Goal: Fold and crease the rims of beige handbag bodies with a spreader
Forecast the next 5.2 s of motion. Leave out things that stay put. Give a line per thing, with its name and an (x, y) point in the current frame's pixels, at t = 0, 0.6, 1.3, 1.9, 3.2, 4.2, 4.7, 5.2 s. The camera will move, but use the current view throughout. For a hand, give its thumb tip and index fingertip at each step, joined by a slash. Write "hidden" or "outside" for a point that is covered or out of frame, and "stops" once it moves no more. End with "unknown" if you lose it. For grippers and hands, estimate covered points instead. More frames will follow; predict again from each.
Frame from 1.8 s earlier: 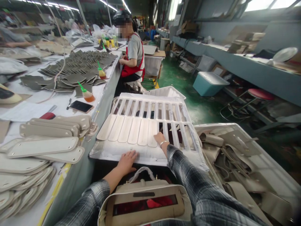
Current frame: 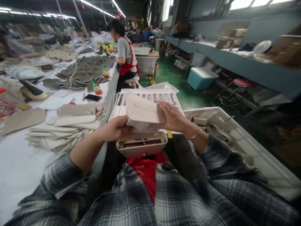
beige handbag body: (142, 145) (142, 145) (142, 149) (140, 149) (141, 148) (140, 150) (146, 148) (143, 151)
cream oblong bag insert: (145, 112) (142, 126) (138, 138) (136, 142) (143, 140) (143, 139) (145, 139) (143, 142)
left hand: (134, 131)/(140, 125) (131, 138)/(136, 134) (119, 138)/(118, 132) (122, 144)/(123, 131) (148, 153)/(156, 143) (147, 147)/(155, 144) (131, 138)/(127, 133) (121, 143)/(117, 150)
right hand: (157, 127)/(157, 102) (156, 135)/(152, 118) (146, 139)/(145, 128) (145, 145)/(146, 137) (166, 136)/(157, 131) unknown

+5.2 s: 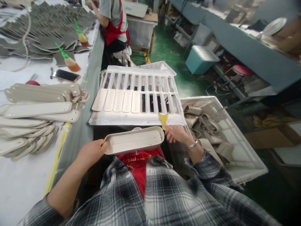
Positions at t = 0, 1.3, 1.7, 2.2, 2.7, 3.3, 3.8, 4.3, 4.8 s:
left hand: (107, 144)/(103, 150) (107, 144)/(103, 152) (107, 140)/(106, 152) (107, 145)/(104, 151) (107, 146)/(105, 150) (111, 142)/(103, 149) (144, 146)/(144, 144) (157, 155)/(156, 145) (158, 155)/(158, 144)
right hand: (162, 127)/(165, 137) (160, 137)/(162, 142) (159, 136)/(162, 142) (160, 136)/(162, 142) (160, 136)/(163, 141) (159, 135)/(162, 142) (162, 135)/(163, 142) (159, 132)/(162, 141) (156, 136)/(162, 139)

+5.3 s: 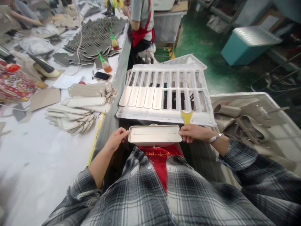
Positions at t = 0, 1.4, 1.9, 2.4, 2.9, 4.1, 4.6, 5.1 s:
cream oblong bag insert: (155, 134) (161, 137) (159, 135) (157, 135) stops
left hand: (130, 131)/(126, 135) (162, 132)/(167, 131) (163, 131)/(166, 128) (150, 131)/(156, 131) (138, 131)/(144, 132) (165, 146)/(167, 141) (166, 146)/(170, 144) (166, 142)/(164, 141)
right hand: (177, 134)/(184, 137) (177, 130)/(178, 133) (172, 129)/(174, 128) (162, 129)/(165, 127) (147, 130)/(151, 127) (180, 145)/(178, 141) (181, 144)/(178, 145) (179, 142)/(184, 142)

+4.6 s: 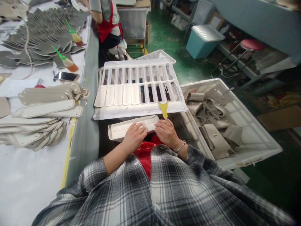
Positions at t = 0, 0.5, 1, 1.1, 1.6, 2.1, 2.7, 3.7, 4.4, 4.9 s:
cream oblong bag insert: (133, 127) (133, 127) (133, 127) (132, 127) (132, 125) (131, 125) (128, 126) (133, 128) (136, 126) (139, 127)
yellow plastic spreader: (164, 109) (164, 109) (164, 109) (164, 109) (164, 109) (164, 109) (164, 109) (164, 107) (166, 126) (161, 120)
left hand: (144, 136)/(148, 133) (144, 132)/(142, 131) (142, 130)/(142, 131) (142, 130)/(142, 131) (128, 133)/(127, 135) (119, 134)/(117, 135) (109, 136)/(107, 138) (157, 132)/(153, 117) (157, 132)/(154, 120) unknown
right hand: (157, 131)/(155, 132) (155, 129)/(160, 128) (150, 130)/(148, 135) (148, 130)/(145, 134) (140, 132)/(137, 136) (130, 135)/(126, 140) (113, 136)/(109, 145) (163, 113)/(166, 115) (182, 129)/(184, 131) (158, 112)/(163, 118)

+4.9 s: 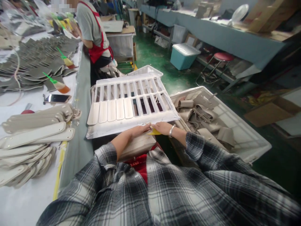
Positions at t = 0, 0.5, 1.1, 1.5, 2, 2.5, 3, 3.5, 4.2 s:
cream oblong bag insert: (133, 143) (135, 143) (135, 143) (135, 145) (134, 147) (134, 144) (135, 142) (128, 144) (128, 147)
yellow plastic spreader: (156, 131) (155, 134) (157, 135) (158, 136) (158, 134) (153, 133) (139, 127) (172, 137) (164, 144)
right hand: (151, 126)/(156, 131) (150, 126)/(155, 130) (148, 126)/(152, 130) (146, 128)/(151, 132) (145, 129)/(150, 132) (138, 130)/(144, 132) (129, 125)/(132, 124) (164, 136)/(165, 138) (156, 143)/(156, 142)

